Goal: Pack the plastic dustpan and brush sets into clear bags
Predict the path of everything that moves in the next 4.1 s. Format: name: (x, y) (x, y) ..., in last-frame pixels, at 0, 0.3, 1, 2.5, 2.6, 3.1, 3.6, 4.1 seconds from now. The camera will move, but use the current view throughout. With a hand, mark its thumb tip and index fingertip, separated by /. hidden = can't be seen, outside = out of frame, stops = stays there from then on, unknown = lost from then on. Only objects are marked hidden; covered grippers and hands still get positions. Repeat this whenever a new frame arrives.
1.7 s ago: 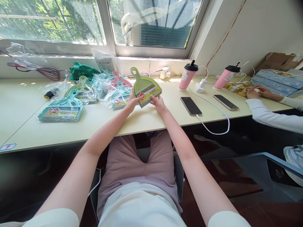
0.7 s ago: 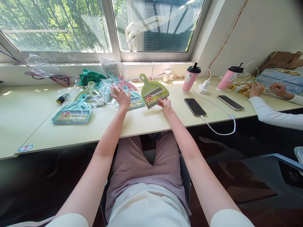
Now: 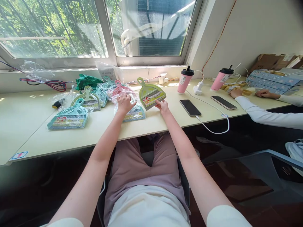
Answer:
green plastic dustpan: (151, 94) (149, 99) (148, 107) (142, 95) (144, 93) (143, 96) (145, 95) (147, 94)
small green hand brush: (152, 96) (150, 101) (149, 109) (143, 97) (145, 95) (144, 98) (146, 97) (148, 96)
bagged light blue dustpan set: (131, 112) (124, 111) stops
left hand: (135, 103)/(131, 100) (132, 102)/(132, 102) (126, 97)/(129, 96) unknown
right hand: (154, 100)/(158, 99) (153, 103)/(156, 101) (153, 110)/(156, 107) (146, 101)/(150, 99) (147, 101)/(151, 99) (146, 102)/(149, 101) (148, 103)/(152, 100) (150, 101)/(154, 99)

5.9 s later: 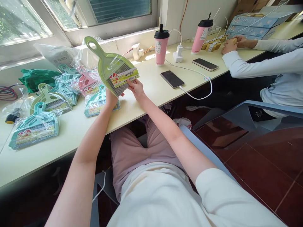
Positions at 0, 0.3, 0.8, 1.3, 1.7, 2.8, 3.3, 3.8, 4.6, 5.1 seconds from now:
green plastic dustpan: (116, 71) (120, 67) (108, 82) (112, 75) (125, 72) (127, 72) (128, 69) (127, 72) stops
small green hand brush: (118, 73) (122, 69) (111, 83) (114, 77) (126, 75) (128, 74) (129, 72) (128, 75) stops
clear plastic bag: (116, 69) (120, 66) (108, 80) (111, 74) (124, 71) (127, 71) (128, 69) (127, 71) stops
left hand: (121, 86)/(122, 88) (123, 90)/(122, 89) (84, 67)/(100, 68) (98, 68)/(112, 70) (124, 84)/(114, 73) (130, 91)/(118, 73) (122, 80)/(122, 79) (126, 84)/(121, 80) (124, 83)/(119, 80) unknown
right hand: (127, 75)/(127, 76) (129, 75)/(131, 75) (117, 84)/(122, 81) (121, 81)/(125, 78) (131, 82)/(135, 78) (133, 82)/(136, 77) (133, 82)/(137, 76) (133, 81)/(136, 78) (128, 84)/(133, 78) (128, 85)/(134, 79)

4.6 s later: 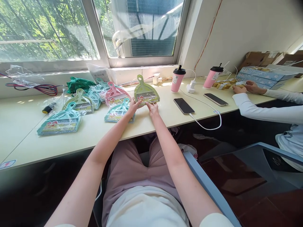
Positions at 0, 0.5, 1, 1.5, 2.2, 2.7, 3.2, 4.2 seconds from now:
right hand: (145, 102)/(151, 98) (145, 102)/(151, 98) (148, 100)/(152, 97) (144, 101)/(151, 96) (147, 103)/(152, 98) (147, 103)/(153, 98) (144, 103)/(152, 96) (151, 100)/(153, 97)

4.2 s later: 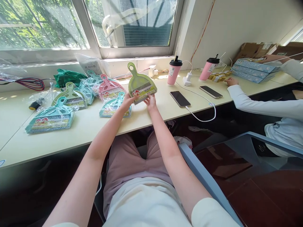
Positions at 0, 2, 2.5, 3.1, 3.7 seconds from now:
green plastic dustpan: (142, 86) (137, 86) (144, 90) (144, 89) (148, 88)
small green hand brush: (142, 88) (138, 87) (145, 92) (145, 90) (148, 90)
clear plastic bag: (142, 85) (137, 85) (144, 90) (144, 88) (148, 88)
left hand: (141, 96)/(139, 93) (133, 96)/(132, 93) (141, 101)/(137, 95) (142, 99)/(139, 94) (142, 96)/(144, 93)
right hand: (147, 93)/(148, 91) (156, 90)/(155, 93) (159, 92)/(161, 93) (159, 87)/(160, 81) (160, 95)/(158, 96)

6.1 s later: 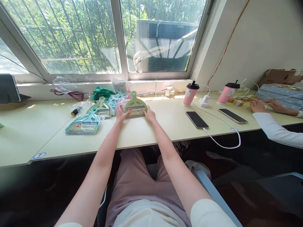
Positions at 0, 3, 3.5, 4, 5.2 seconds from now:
green plastic dustpan: (135, 106) (139, 117) (139, 117) (139, 117) (149, 110)
small green hand brush: (135, 107) (140, 119) (140, 119) (140, 119) (149, 111)
clear plastic bag: (135, 106) (139, 117) (139, 117) (139, 117) (149, 110)

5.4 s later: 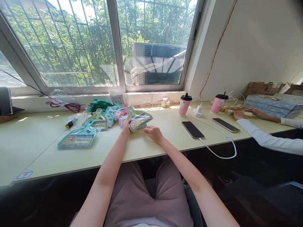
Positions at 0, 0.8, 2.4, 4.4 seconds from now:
green plastic dustpan: (139, 120) (147, 116) (168, 121) hidden
small green hand brush: (140, 121) (148, 118) (169, 122) (172, 126)
clear plastic bag: (139, 120) (147, 116) (119, 112) (121, 114)
left hand: (133, 118)/(132, 117) (141, 117)/(142, 116) (121, 111)/(112, 108) unknown
right hand: (144, 131)/(143, 132) (151, 120)/(155, 124) (173, 123)/(178, 128) (174, 116)/(175, 121)

